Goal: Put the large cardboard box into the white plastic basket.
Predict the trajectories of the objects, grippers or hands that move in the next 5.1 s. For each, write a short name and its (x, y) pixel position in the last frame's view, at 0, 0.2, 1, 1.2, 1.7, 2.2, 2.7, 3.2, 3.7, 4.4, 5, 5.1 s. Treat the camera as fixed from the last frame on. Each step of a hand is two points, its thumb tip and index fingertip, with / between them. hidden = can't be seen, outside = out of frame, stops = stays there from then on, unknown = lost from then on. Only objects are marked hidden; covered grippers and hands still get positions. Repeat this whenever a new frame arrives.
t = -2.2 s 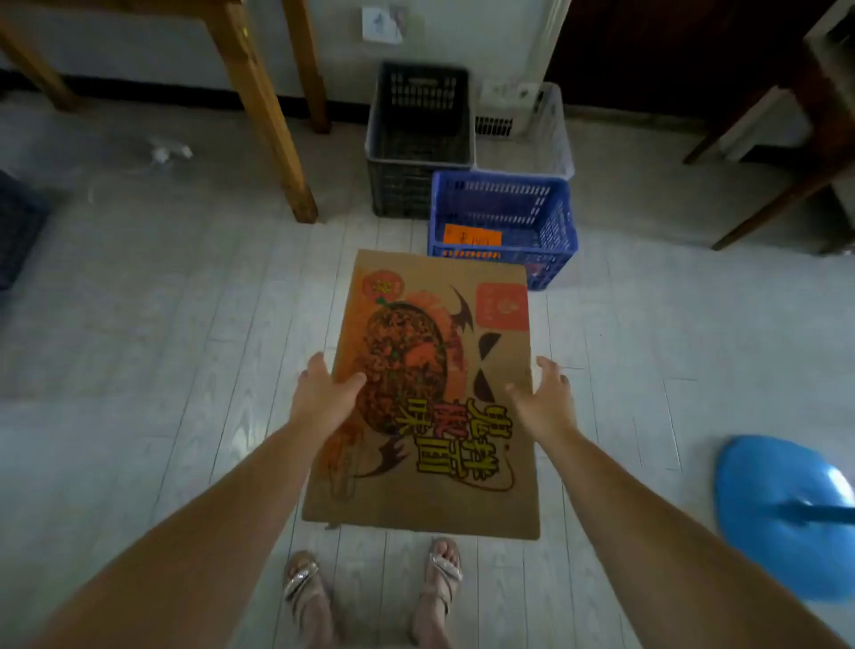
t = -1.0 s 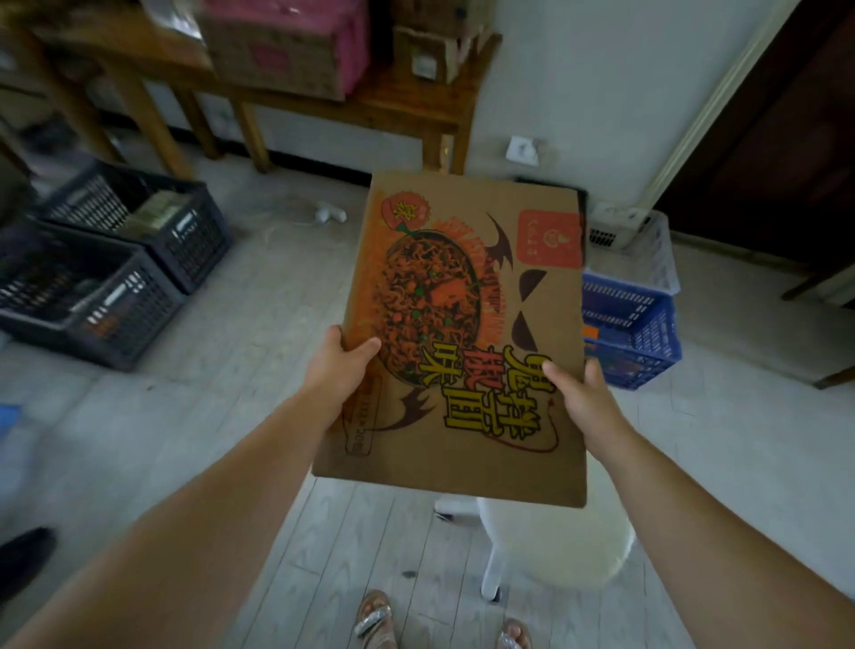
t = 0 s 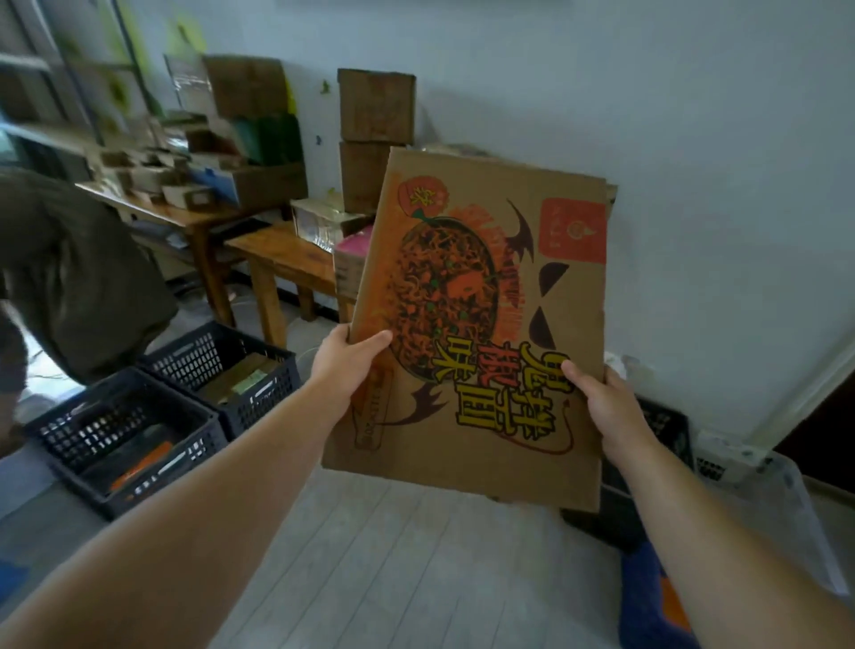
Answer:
large brown cardboard box with noodle print: (478, 328) (478, 277) (513, 182) (522, 169) (545, 145) (554, 179) (567, 167) (573, 145) (561, 153) (551, 198) (549, 202) (556, 208)
left hand: (387, 325)/(368, 327) (396, 279)/(380, 280) (447, 188)/(438, 186) (450, 189)/(451, 173) (465, 161)/(471, 163) (467, 116)/(494, 136) (472, 118)/(496, 136) (469, 117)/(490, 125) (458, 117)/(494, 137) (492, 170)/(494, 159) (491, 180)/(497, 172) (493, 186)/(500, 175)
right hand: (563, 359)/(570, 355) (551, 304)/(563, 300) (562, 215)/(583, 225) (582, 212)/(589, 210) (638, 189)/(605, 187) (676, 166)/(630, 169) (700, 157)/(655, 158) (685, 162)/(661, 144) (679, 145)/(656, 139) (610, 191)/(648, 165) (625, 197)/(639, 193) (625, 203)/(644, 200)

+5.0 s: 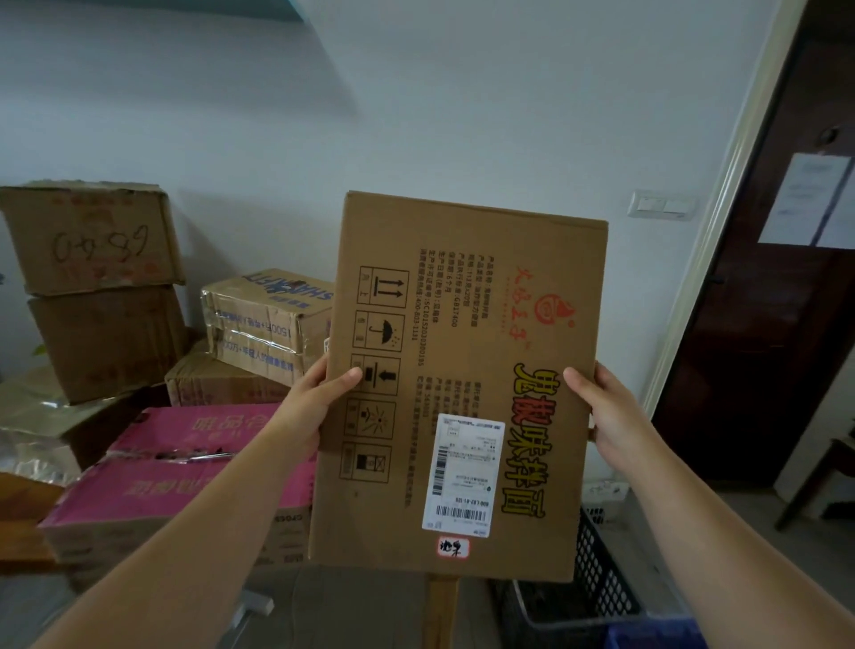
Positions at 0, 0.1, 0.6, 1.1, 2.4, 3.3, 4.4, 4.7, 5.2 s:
large brown cardboard box with noodle print: (457, 388) (467, 394) (494, 406) (584, 426) (682, 373) (675, 491) (657, 522) (653, 530) (637, 547)
left hand: (360, 375)/(360, 352) (366, 383)/(363, 354) (404, 391)/(397, 382) (508, 416)/(494, 407) (641, 368)/(628, 375) (648, 479)/(639, 485) (629, 516)/(617, 525) (625, 525)/(613, 534) (638, 541)/(617, 541)
right hand: (558, 370)/(559, 352) (559, 375)/(565, 357) (580, 426)/(592, 400) (674, 459)/(677, 440) (754, 401)/(755, 395) (732, 502)/(728, 501) (706, 529)/(704, 527) (702, 536)/(699, 533) (685, 552)/(691, 550)

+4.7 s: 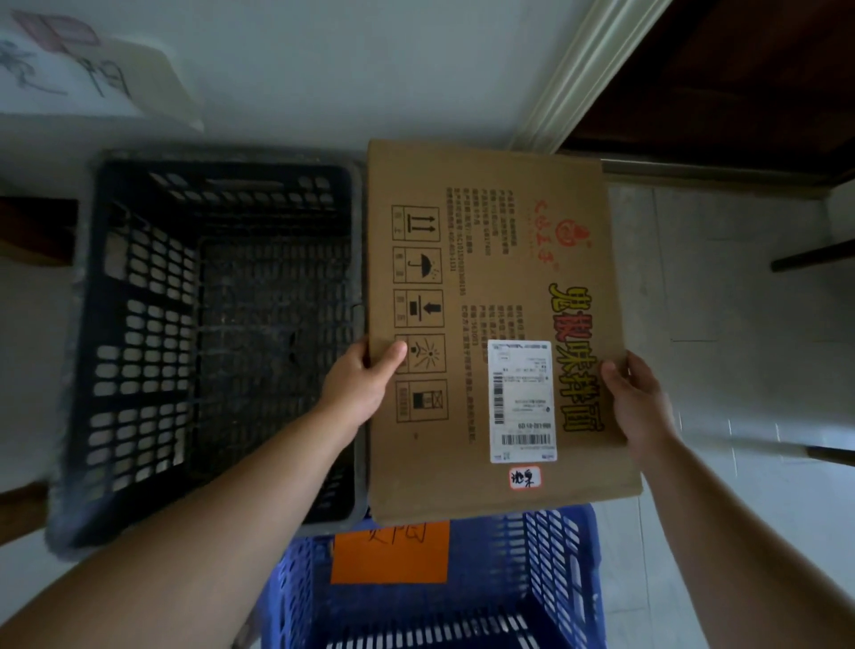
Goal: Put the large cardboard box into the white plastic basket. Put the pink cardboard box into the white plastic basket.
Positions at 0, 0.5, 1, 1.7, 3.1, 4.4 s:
large brown cardboard box with noodle print: (497, 328) (454, 346) stops
left hand: (402, 338)/(385, 335) (427, 368)/(394, 346) (447, 350)/(393, 297) unknown
right hand: (604, 361)/(603, 348) (545, 378)/(568, 359) (614, 368)/(617, 342) unknown

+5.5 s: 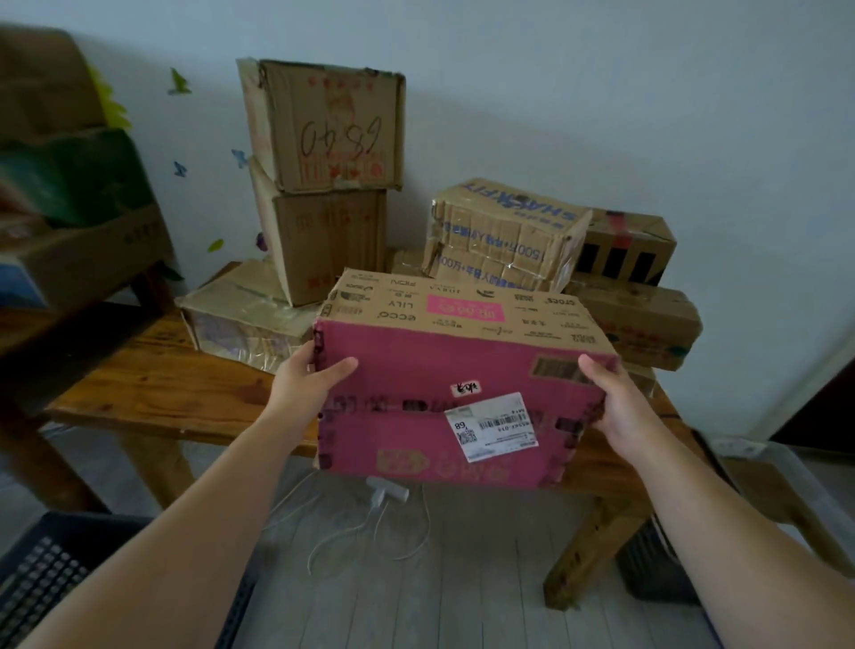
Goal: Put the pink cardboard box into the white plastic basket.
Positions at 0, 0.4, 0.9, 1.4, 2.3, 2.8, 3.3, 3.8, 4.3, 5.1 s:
pink cardboard box: (461, 381) (458, 412) (448, 413) (479, 436) outside outside outside outside outside (809, 491)
left hand: (354, 353)/(347, 340) (353, 363)/(343, 346) (347, 380)/(349, 359) (373, 393)/(375, 393) (780, 504)/(778, 497) outside outside outside (819, 412)/(807, 400) (751, 464)/(736, 452)
right hand: (574, 356)/(576, 342) (560, 378)/(570, 359) (561, 383)/(571, 380) (584, 450)/(597, 424) outside outside outside outside outside (831, 550)/(834, 553)

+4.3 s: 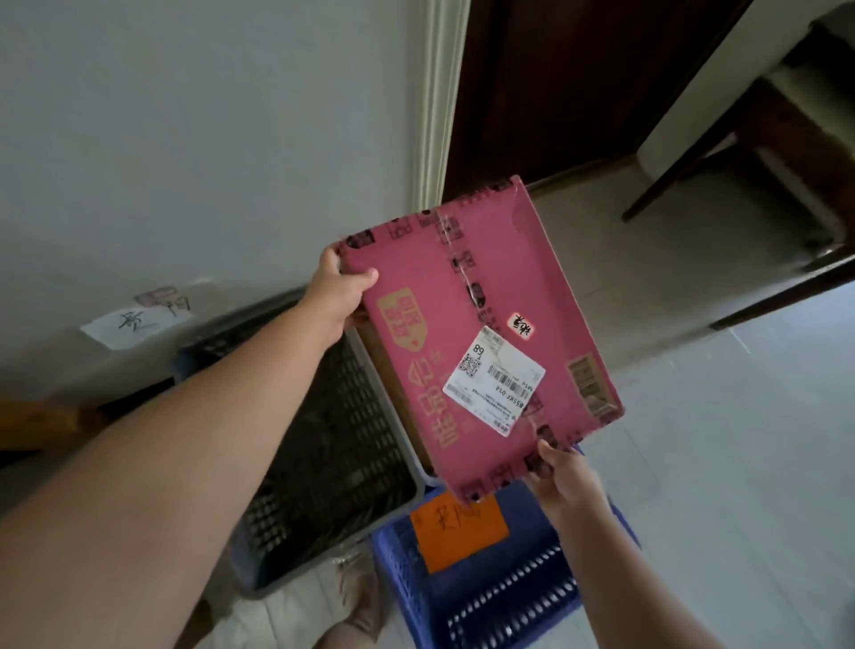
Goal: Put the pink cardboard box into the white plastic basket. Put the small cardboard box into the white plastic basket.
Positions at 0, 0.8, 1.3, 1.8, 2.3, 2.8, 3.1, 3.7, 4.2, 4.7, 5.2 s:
pink cardboard box: (481, 337) (447, 346) (438, 333) (438, 333) (438, 333) (437, 324) (436, 323) (422, 335) (396, 322) stops
left hand: (374, 271)/(356, 248) (382, 328)/(369, 309) (408, 364)/(395, 349) (394, 364)/(371, 346) (388, 377)/(368, 368) (430, 393)/(406, 380) (441, 399)/(417, 390) (422, 410)/(402, 398) (367, 411)/(313, 371) unknown
right hand: (534, 447)/(532, 437) (471, 420)/(476, 419) (472, 411)/(482, 405) (482, 382)/(482, 376) (463, 374)/(463, 370) (488, 375)/(496, 353) (484, 385)/(480, 363) (464, 402)/(463, 369) (450, 399)/(470, 342) unknown

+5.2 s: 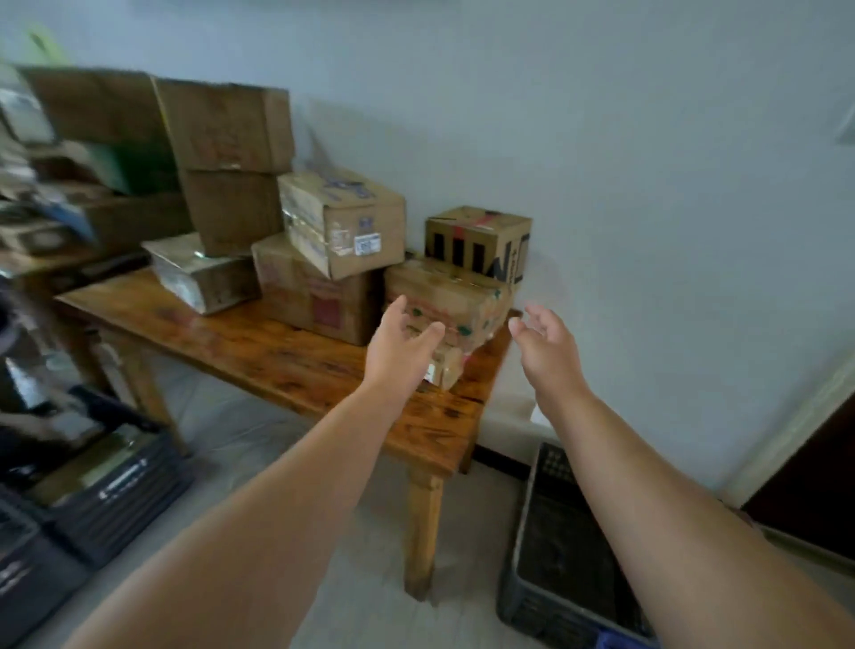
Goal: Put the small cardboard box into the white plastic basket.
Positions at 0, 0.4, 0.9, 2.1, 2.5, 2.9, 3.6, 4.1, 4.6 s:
small cardboard box with blue lettering: (342, 222) (342, 222) (342, 222) (331, 222) (316, 220) (292, 188) (263, 195) (278, 204) (279, 205)
left hand: (438, 315)/(400, 289) (208, 288)/(187, 263) (198, 253)/(195, 242) (265, 209)/(275, 211) (252, 223)/(259, 206) (221, 161)/(239, 164) (190, 138)/(209, 148) (214, 168)/(227, 151) (194, 151)/(225, 149)
right hand: (514, 316)/(526, 298) (312, 302)/(338, 285) (322, 261)/(351, 254) (345, 237)/(357, 225) (304, 235)/(327, 222) (289, 180)/(288, 168) (251, 166)/(282, 151) (260, 169)/(308, 164) (263, 162)/(297, 162)

